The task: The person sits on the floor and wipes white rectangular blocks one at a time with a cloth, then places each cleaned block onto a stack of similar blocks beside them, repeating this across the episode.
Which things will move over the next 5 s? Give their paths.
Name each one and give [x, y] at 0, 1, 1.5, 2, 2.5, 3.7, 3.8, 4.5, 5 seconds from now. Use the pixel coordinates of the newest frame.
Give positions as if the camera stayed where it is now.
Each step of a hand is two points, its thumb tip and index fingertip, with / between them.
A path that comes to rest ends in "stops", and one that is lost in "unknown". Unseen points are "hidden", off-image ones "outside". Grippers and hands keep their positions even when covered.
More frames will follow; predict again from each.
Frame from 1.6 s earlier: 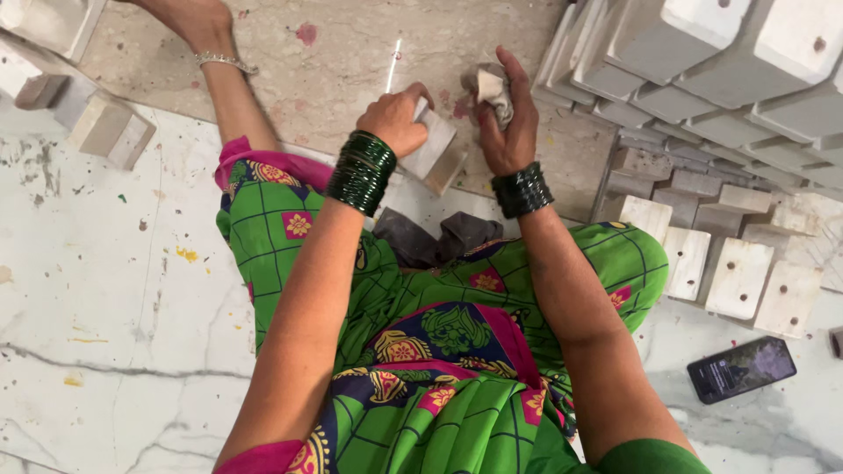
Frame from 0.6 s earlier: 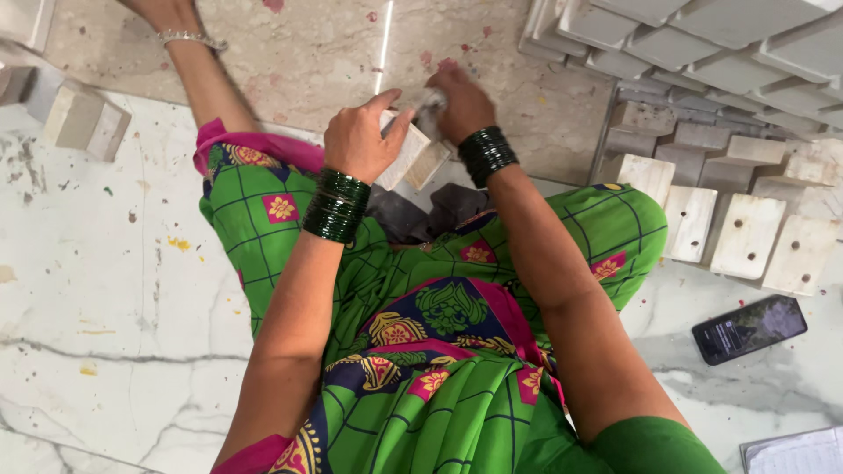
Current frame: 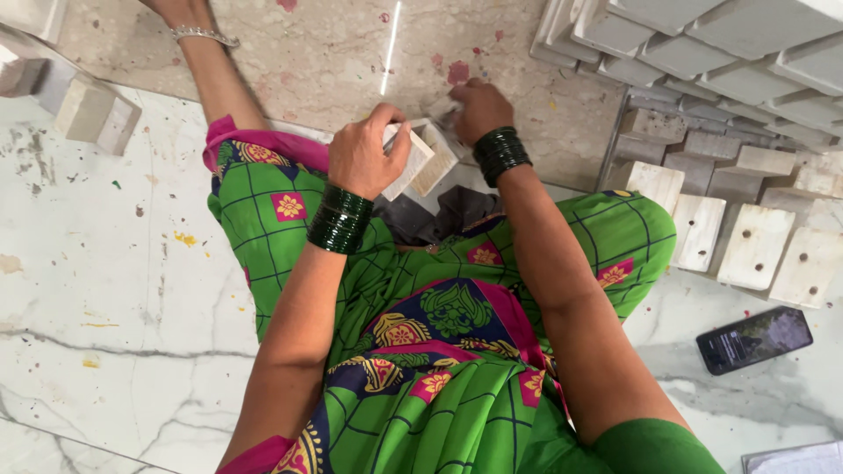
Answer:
white marble block holder: [420, 158] [423, 155] [425, 157] [436, 139] [451, 127] [442, 104] [446, 106] [449, 96] [450, 94]
off-white wiping cloth: [449, 108] [461, 99] [445, 125] [471, 82] [480, 90] [453, 66] [457, 66] [463, 92] [479, 91]
left hand: [409, 124]/[398, 118] [410, 123]/[402, 119] [417, 117]/[407, 115] [437, 93]/[425, 90] [447, 72]/[436, 64] [447, 32]/[449, 32] [443, 34]/[446, 31] [422, 27]/[449, 28] [426, 48]/[445, 35]
right hand: [454, 112]/[452, 95] [460, 106]/[450, 89] [446, 132]/[446, 114] [474, 100]/[474, 80] [476, 95]/[483, 78] [457, 100]/[472, 37] [456, 91]/[462, 41] [474, 105]/[463, 75] [485, 103]/[474, 54]

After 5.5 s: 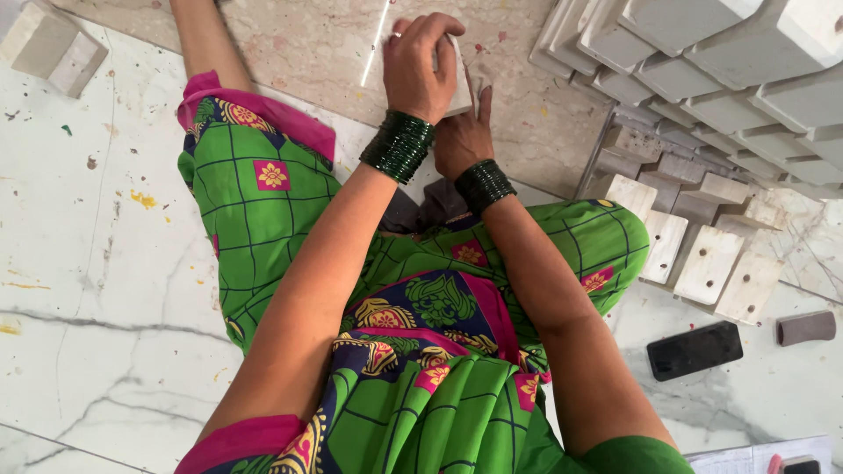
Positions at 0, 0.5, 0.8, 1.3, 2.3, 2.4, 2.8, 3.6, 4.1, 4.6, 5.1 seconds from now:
white marble block holder: [450, 82] [449, 86] [446, 90] [439, 86] [422, 77] [424, 83] [418, 104] [407, 124] [423, 122] [425, 125] [445, 139]
off-white wiping cloth: [476, 95] [463, 105] [489, 113] [448, 118] [482, 76] [461, 98] [467, 96] [459, 124] [470, 123] [461, 101] [492, 102]
left hand: [445, 40]/[458, 32] [463, 53]/[454, 57] [460, 26]/[449, 40] unknown
right hand: [439, 136]/[431, 91] [451, 148]/[434, 140] [504, 121]/[500, 102] [447, 131]/[446, 108] [495, 95]/[491, 39] [482, 100]/[467, 50] [476, 104]/[464, 74] [463, 106]/[459, 87] [466, 99]/[475, 82] [465, 107]/[454, 80] [478, 84]/[482, 93]

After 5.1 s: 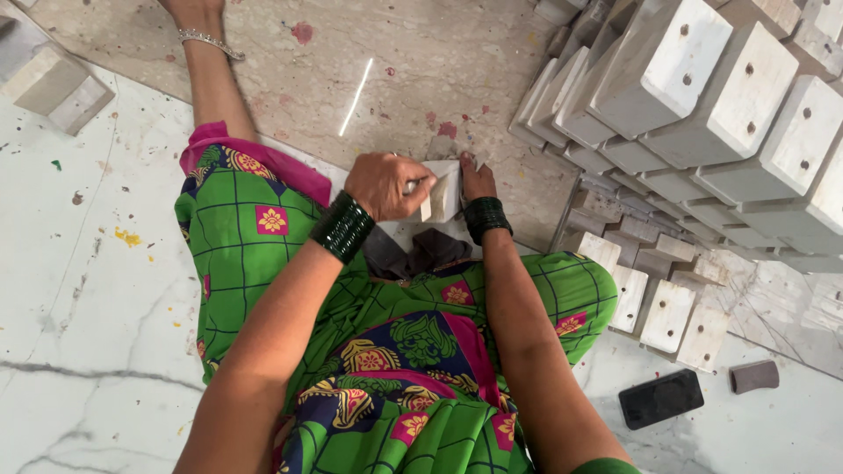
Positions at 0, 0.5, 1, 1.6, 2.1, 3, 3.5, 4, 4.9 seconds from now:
white marble block holder: [429, 192] [411, 183] [422, 165] [432, 171] [428, 179] [423, 191] [429, 185] stops
off-white wiping cloth: [472, 162] [470, 178] [468, 172] [466, 153] [436, 162] [471, 156] [451, 161] [464, 159] [460, 159]
left hand: [430, 180]/[426, 182] [400, 159]/[385, 112] [385, 167]/[416, 115] [410, 166]/[446, 119] [411, 160]/[437, 102] [416, 170]/[390, 127] [418, 189]/[412, 149] stops
right hand: [460, 146]/[462, 153] [466, 152]/[467, 153] [468, 154]/[477, 146] [467, 159]/[461, 128] [438, 165]/[436, 131] [460, 145]/[474, 139] [443, 157]/[446, 143] [454, 151]/[463, 144] [453, 159]/[450, 142]

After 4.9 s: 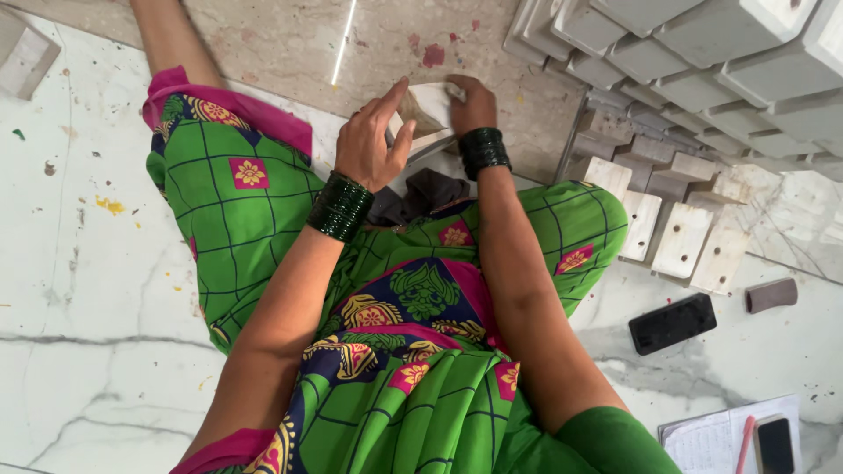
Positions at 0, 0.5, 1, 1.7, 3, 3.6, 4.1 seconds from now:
white marble block holder: [420, 121] [413, 125] [413, 125] [395, 122] [374, 142] [379, 119] [390, 117]
off-white wiping cloth: [454, 91] [434, 92] [428, 95] [455, 79] [443, 93] [418, 97] [450, 93]
left hand: [410, 126]/[402, 77] [406, 131]/[402, 79] [405, 125]/[406, 79] [359, 108]/[364, 76] [313, 119]/[297, 89] [358, 102]/[343, 62] [359, 99]/[349, 60]
right hand: [446, 92]/[442, 72] [437, 98]/[426, 69] [436, 101]/[423, 73] [452, 83]/[447, 50] [436, 81]/[438, 77] [416, 100]/[408, 57] [446, 91]/[447, 60]

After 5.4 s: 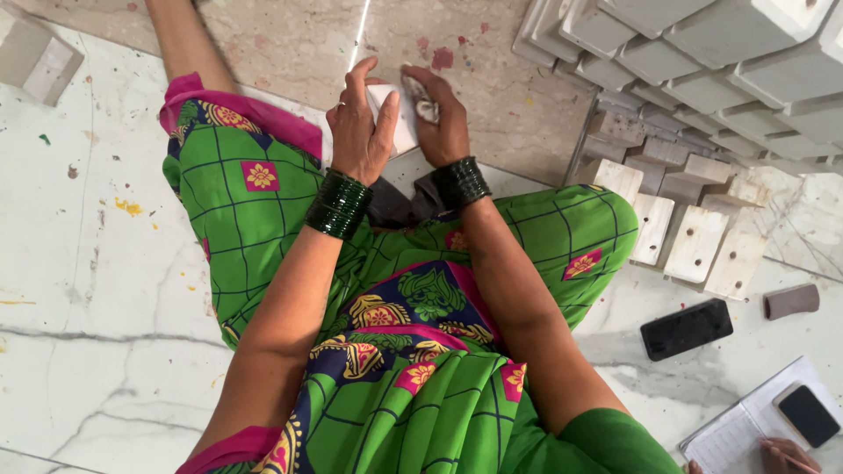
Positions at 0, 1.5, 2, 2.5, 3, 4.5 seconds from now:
white marble block holder: [395, 118] [409, 118] [400, 118] [421, 134] [433, 139] [398, 145]
off-white wiping cloth: [423, 101] [468, 105] [419, 100] [467, 91] [463, 87] [438, 101]
left hand: [397, 98]/[372, 61] [381, 103]/[366, 74] [399, 96]/[383, 67] [417, 132]/[416, 83] [426, 138]/[431, 86] [374, 126]/[341, 84]
right hand: [420, 106]/[411, 68] [468, 109]/[459, 88] [423, 111]/[412, 61] [467, 91]/[463, 59] [467, 83]/[468, 58] [444, 95]/[459, 93]

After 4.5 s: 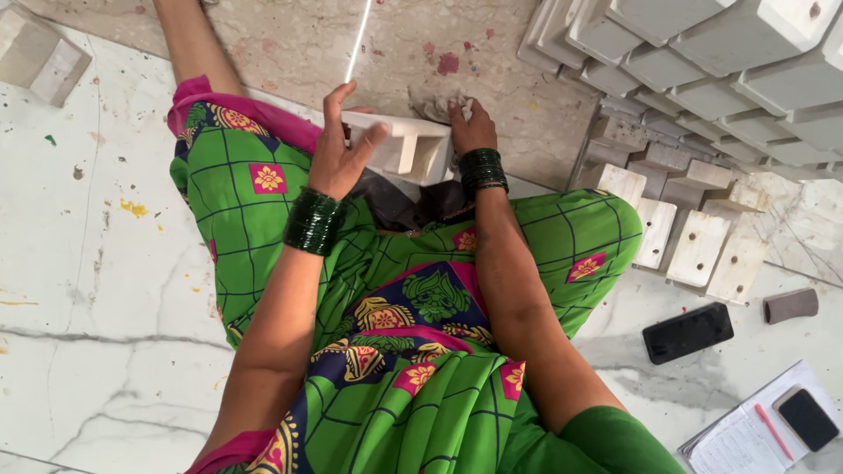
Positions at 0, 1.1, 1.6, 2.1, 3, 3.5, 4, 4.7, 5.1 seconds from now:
white marble block holder: [402, 149] [434, 130] [440, 132] [434, 131] [435, 128] [436, 131] [439, 132] [434, 127] [432, 124]
off-white wiping cloth: [441, 105] [462, 86] [448, 82] [449, 76] [471, 97] [478, 108] [484, 114] [456, 128] [472, 118]
left hand: [380, 129]/[346, 87] [425, 113]/[414, 101] [429, 116]/[417, 106] [422, 115]/[411, 105] [415, 123]/[413, 105] [423, 119]/[422, 102] [422, 125]/[422, 107] [427, 118]/[420, 83] [417, 122]/[406, 86]
right hand: [448, 99]/[462, 97] [465, 77]/[461, 70] [466, 78]/[450, 79] [470, 79]/[453, 76] [454, 93]/[454, 85] [470, 103]/[488, 81] [473, 110]/[482, 98] [455, 130]/[458, 109] [461, 119]/[482, 84]

